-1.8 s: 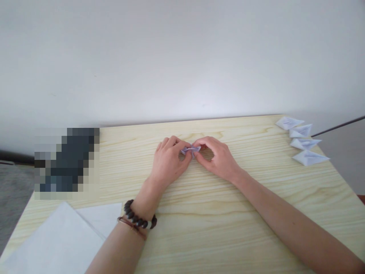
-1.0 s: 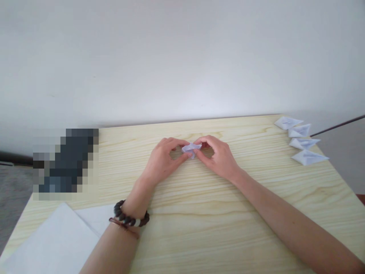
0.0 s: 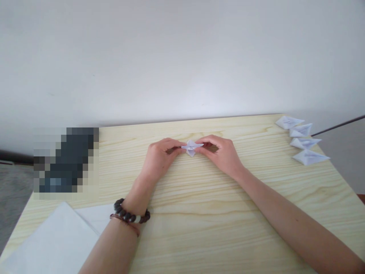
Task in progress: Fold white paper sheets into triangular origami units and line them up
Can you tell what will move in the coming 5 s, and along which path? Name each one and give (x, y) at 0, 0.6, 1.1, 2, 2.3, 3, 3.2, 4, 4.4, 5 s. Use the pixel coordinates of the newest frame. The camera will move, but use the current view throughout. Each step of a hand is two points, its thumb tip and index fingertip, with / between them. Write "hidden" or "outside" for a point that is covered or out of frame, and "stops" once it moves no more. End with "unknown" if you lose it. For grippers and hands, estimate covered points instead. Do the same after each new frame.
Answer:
left hand: (185, 149)/(188, 146) (179, 140)/(178, 139) (188, 150)/(179, 142) (189, 156)/(180, 152) (188, 151)/(178, 151) (190, 155)/(179, 155) (190, 152)/(179, 151) (192, 153)/(187, 159) (187, 150)/(190, 152) (184, 151)/(185, 152)
right hand: (194, 149)/(195, 145) (195, 150)/(196, 150) (201, 146)/(203, 149) (196, 153)/(196, 152) (196, 152)/(198, 153) (195, 152)/(201, 152) (194, 152)/(202, 152) (198, 146)/(198, 145) (199, 145)/(197, 145) (196, 153)/(194, 153)

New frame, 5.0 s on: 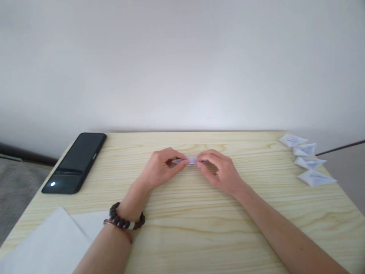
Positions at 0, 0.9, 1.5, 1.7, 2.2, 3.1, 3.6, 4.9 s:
white origami paper boat: (192, 161) (193, 165) (194, 165) (194, 165) (192, 158) (192, 161) (191, 160) (278, 186)
left hand: (188, 162)/(188, 162) (191, 166)/(193, 165) (191, 166)/(194, 165) (192, 168)/(194, 165) (179, 159)/(183, 158) (181, 161)/(185, 167) (178, 158)/(182, 159) (201, 167)/(202, 166)
right hand: (200, 164)/(197, 164) (198, 167)/(194, 164) (198, 166)/(195, 165) (198, 165)/(196, 164) (203, 159)/(201, 153) (203, 161)/(198, 161) (204, 161)/(198, 160) (293, 184)/(285, 178)

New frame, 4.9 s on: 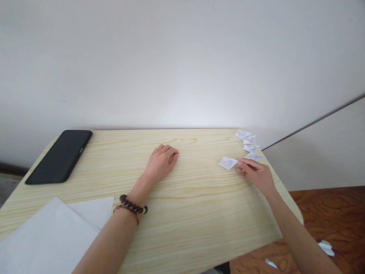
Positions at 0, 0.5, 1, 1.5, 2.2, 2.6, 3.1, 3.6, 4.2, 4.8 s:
white origami paper boat: (228, 163) (254, 170) stops
white paper sheet: (47, 242) (47, 242) (47, 242) (47, 242) (47, 242) (53, 238) (57, 227) (51, 235) (47, 229) (51, 220)
left hand: (177, 155)/(178, 155) (184, 161)/(186, 154) (167, 175)/(171, 163) (105, 217)/(91, 195) (87, 217)/(72, 203) (89, 242)/(87, 211) (85, 228)/(84, 205) (76, 228)/(84, 218) (76, 228)/(78, 229) (86, 205)/(90, 204)
right hand: (238, 162)/(236, 159) (267, 164)/(267, 159) (191, 167)/(187, 166) (164, 162)/(160, 159) (165, 163)/(160, 162) stops

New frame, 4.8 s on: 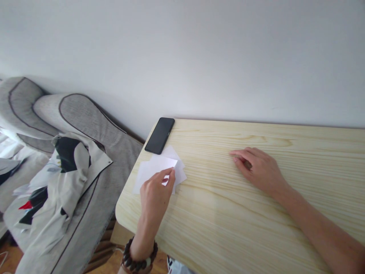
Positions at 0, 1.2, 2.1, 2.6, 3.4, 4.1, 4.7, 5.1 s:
white paper sheet: (159, 174) (230, 146) (253, 140) (252, 141) (249, 142) stops
left hand: (173, 172)/(174, 171) (229, 160)/(235, 158) (236, 137)/(232, 143) (238, 138)/(235, 143) (240, 136)/(235, 134) (241, 137)/(235, 137) stops
right hand: (236, 158)/(231, 155) (244, 148)/(240, 156) (266, 138)/(249, 139) (260, 141)/(249, 136) (255, 142)/(250, 138) (252, 143)/(248, 140) stops

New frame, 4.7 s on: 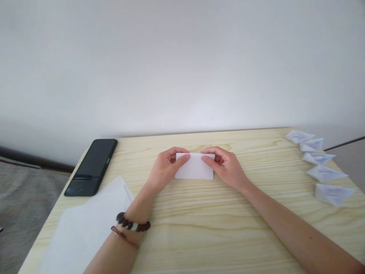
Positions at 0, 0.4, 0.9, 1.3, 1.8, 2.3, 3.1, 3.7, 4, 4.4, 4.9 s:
white paper sheet: (194, 166) (194, 166) (195, 166) (194, 167) (200, 175) (196, 174) (197, 174) (209, 173) (200, 177) (191, 165) (191, 167)
left hand: (192, 155)/(189, 154) (192, 155)/(189, 154) (192, 155)/(190, 154) (192, 155)/(189, 154) (197, 162)/(196, 163) (192, 161)/(192, 163) (192, 161)/(192, 163) (186, 154)/(188, 158) (197, 165)/(196, 168) (185, 155)/(185, 159) (185, 155)/(185, 159)
right hand: (203, 158)/(200, 155) (203, 159)/(201, 155) (203, 159)/(200, 156) (202, 160)/(199, 157) (201, 163)/(201, 165) (203, 163)/(204, 167) (205, 162)/(199, 162) (210, 157)/(212, 165) (204, 163)/(205, 169) (216, 153)/(215, 161) (206, 157)/(207, 161)

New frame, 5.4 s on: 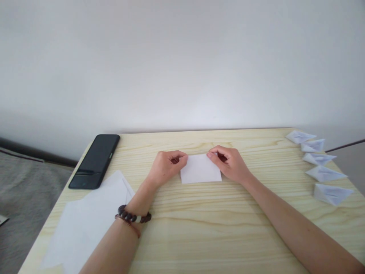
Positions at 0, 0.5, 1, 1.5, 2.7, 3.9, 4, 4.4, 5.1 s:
white paper sheet: (200, 168) (199, 171) (196, 163) (192, 162) (193, 164) (195, 163) (196, 163) (196, 162) (197, 173)
left hand: (188, 158)/(188, 163) (191, 156)/(191, 159) (188, 156)/(191, 151) (186, 154)/(190, 150) (185, 156)/(190, 151) (193, 159)/(191, 152) (193, 159)/(191, 152) (192, 159)/(189, 152) (197, 159)/(197, 160)
right hand: (208, 155)/(208, 161) (206, 157)/(207, 161) (206, 155)/(204, 155) (204, 162)/(193, 155) (206, 161)/(193, 157) (211, 158)/(199, 157) (211, 158)/(201, 158) (218, 153)/(211, 159) (205, 161)/(202, 165)

